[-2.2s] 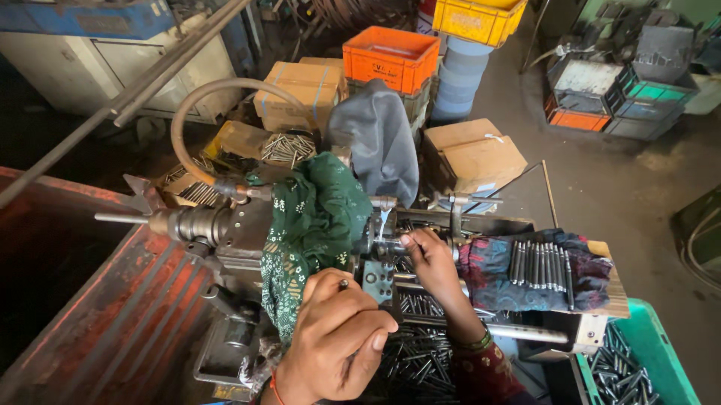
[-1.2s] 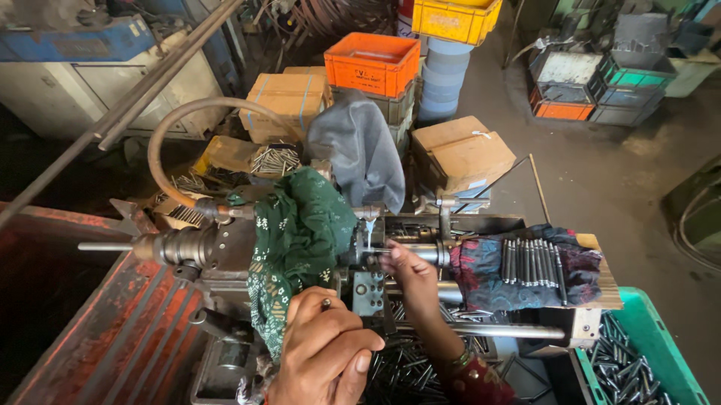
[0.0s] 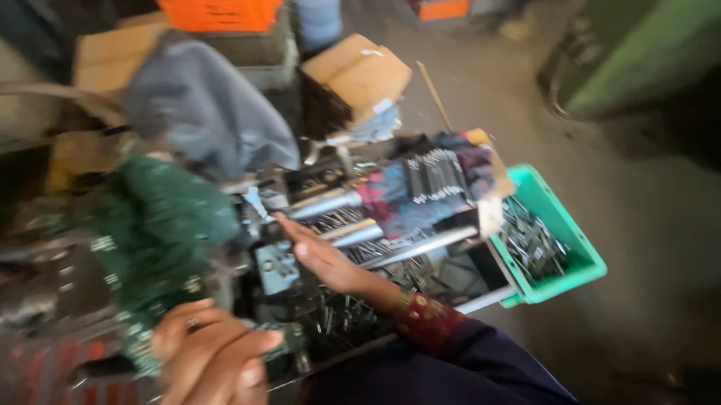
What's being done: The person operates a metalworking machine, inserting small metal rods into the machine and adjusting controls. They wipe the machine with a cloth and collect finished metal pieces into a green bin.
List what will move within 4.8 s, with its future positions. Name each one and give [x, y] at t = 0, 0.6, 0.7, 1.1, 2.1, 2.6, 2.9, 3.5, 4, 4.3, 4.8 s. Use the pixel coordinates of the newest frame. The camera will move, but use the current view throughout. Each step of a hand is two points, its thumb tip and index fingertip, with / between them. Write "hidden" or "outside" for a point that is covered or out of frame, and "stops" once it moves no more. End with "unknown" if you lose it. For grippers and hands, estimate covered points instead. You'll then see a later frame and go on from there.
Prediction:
silver machine lever handle: [194, 331] [186, 330] [193, 326] [188, 340] [173, 339] stops
left hand: [247, 348]/[260, 338] [238, 341]/[252, 334] [251, 344]/[262, 334] [265, 346]/[273, 332] [247, 352]/[252, 340] [247, 356]/[250, 344] [247, 354]/[252, 339] stops
right hand: [300, 247]/[281, 220] [384, 230]/[373, 221] [426, 223]/[407, 197] [450, 158]/[452, 153] [387, 283]/[388, 279] [388, 295]/[384, 287] [386, 296]/[383, 289] stops

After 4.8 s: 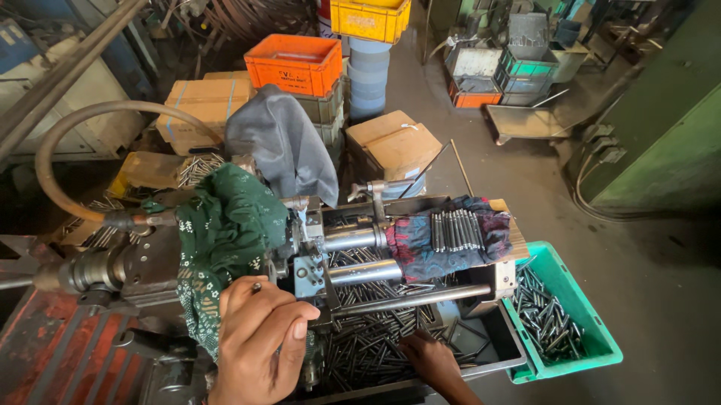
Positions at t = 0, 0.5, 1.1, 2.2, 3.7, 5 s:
small steel rod: hidden hidden hidden hidden [354, 315] [314, 240]
left hand: [305, 315]/[311, 308] [307, 316]/[312, 308] [306, 316]/[311, 310] [305, 318]/[311, 311] [308, 322]/[309, 315] [321, 329]/[315, 325]
right hand: [402, 348]/[402, 341] [402, 349]/[402, 342] [401, 349]/[402, 343] [403, 350]/[400, 345] [372, 319]/[368, 307] [320, 236]/[322, 235]

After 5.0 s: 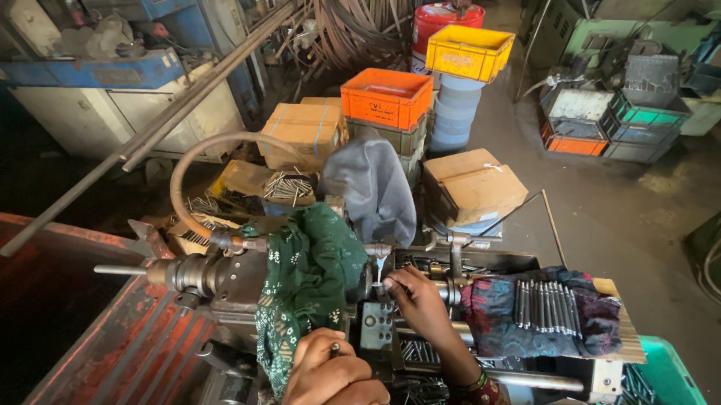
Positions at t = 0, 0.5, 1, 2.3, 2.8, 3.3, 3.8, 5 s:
small steel rod: [380, 285] [379, 285] [379, 283] [379, 284] [382, 286] [381, 286] [415, 287] [379, 284]
left hand: [383, 403]/[377, 396] [380, 402]/[376, 394] [382, 402]/[378, 395] outside/[381, 396] outside/[387, 400] outside/[386, 398] outside/[390, 395] [384, 404]/[384, 390]
right hand: [386, 283]/[389, 281] [386, 282]/[389, 282] [386, 282]/[390, 284] [386, 282]/[390, 286] [386, 283]/[392, 289] [387, 283]/[394, 291] [433, 283]/[430, 283] [401, 295]/[385, 272]

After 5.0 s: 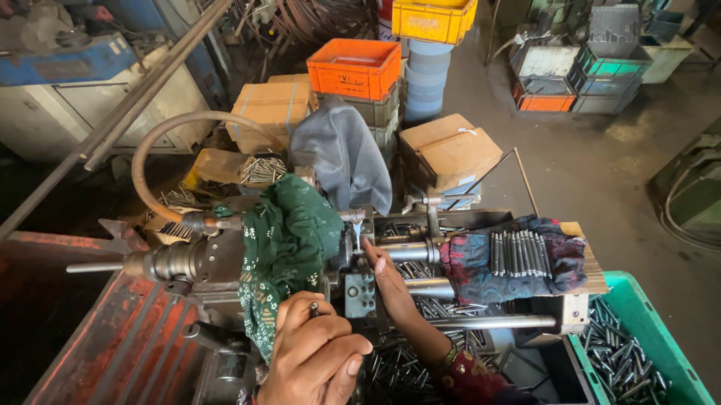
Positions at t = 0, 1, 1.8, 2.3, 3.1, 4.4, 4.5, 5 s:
silver machine lever handle: [313, 313] [314, 316] [308, 320] [313, 312] [309, 361] [309, 361] [309, 361] hidden
left hand: [362, 357]/[363, 345] [359, 366]/[362, 356] [363, 383]/[367, 374] [377, 385]/[383, 374] outside/[285, 390] outside outside outside
right hand: [380, 259]/[364, 240] [386, 293]/[375, 271] [421, 383]/[419, 370] [465, 376]/[462, 363] [513, 376]/[504, 367] outside outside outside

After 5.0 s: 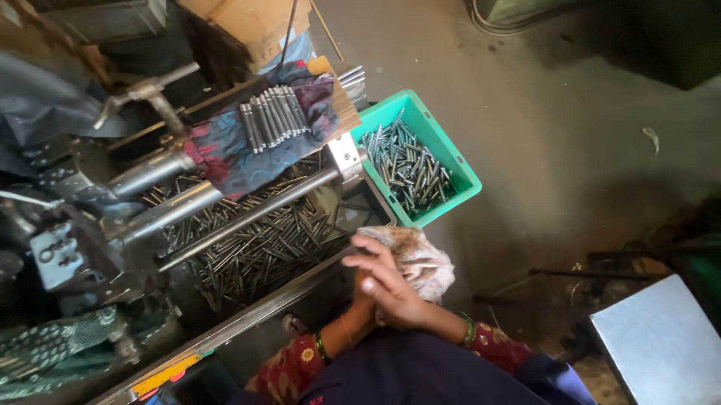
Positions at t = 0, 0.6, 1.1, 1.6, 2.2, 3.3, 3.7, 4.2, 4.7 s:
beige patterned rag: [415, 264] [367, 279] [353, 297] [352, 292] [345, 296] [357, 292] [359, 292] [378, 280] [376, 279]
left hand: [384, 267]/[391, 252] [329, 266]/[343, 253] [315, 293]/[341, 278] [321, 297]/[347, 281] [316, 292]/[341, 275] [325, 294]/[349, 276] [327, 297]/[350, 277] [348, 285]/[371, 264] [356, 271]/[367, 258]
right hand: [367, 283]/[349, 263] [383, 264]/[367, 249] [423, 185]/[422, 179] [405, 206]/[412, 184] [411, 203]/[412, 184] [401, 201]/[393, 195] [405, 196]/[400, 191] [424, 200]/[420, 191] [409, 296]/[399, 288]

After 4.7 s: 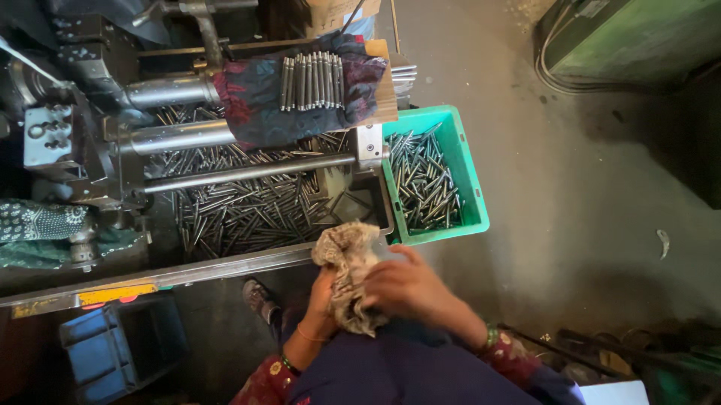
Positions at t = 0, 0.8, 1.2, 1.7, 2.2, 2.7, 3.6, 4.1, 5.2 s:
beige patterned rag: [350, 276] [337, 292] [332, 291] [337, 278] [340, 268] [322, 262] [245, 273] [213, 284] [127, 304]
handful of steel rods: hidden hidden hidden [417, 205] [449, 167] [347, 226] hidden hidden hidden
left hand: [334, 261]/[349, 252] [315, 265]/[339, 258] [310, 267]/[335, 260] [313, 260]/[339, 254] [323, 256]/[345, 257] [312, 252]/[338, 248] [253, 258]/[257, 246] [233, 266]/[235, 250] [84, 294]/[111, 272]
right hand: [376, 304]/[369, 293] [448, 203]/[429, 188] [435, 195]/[433, 191] [433, 202]/[432, 194] [440, 178]/[448, 177] [348, 247]/[359, 242] [257, 259]/[247, 243] [186, 267]/[182, 253] [66, 74]/[92, 85]

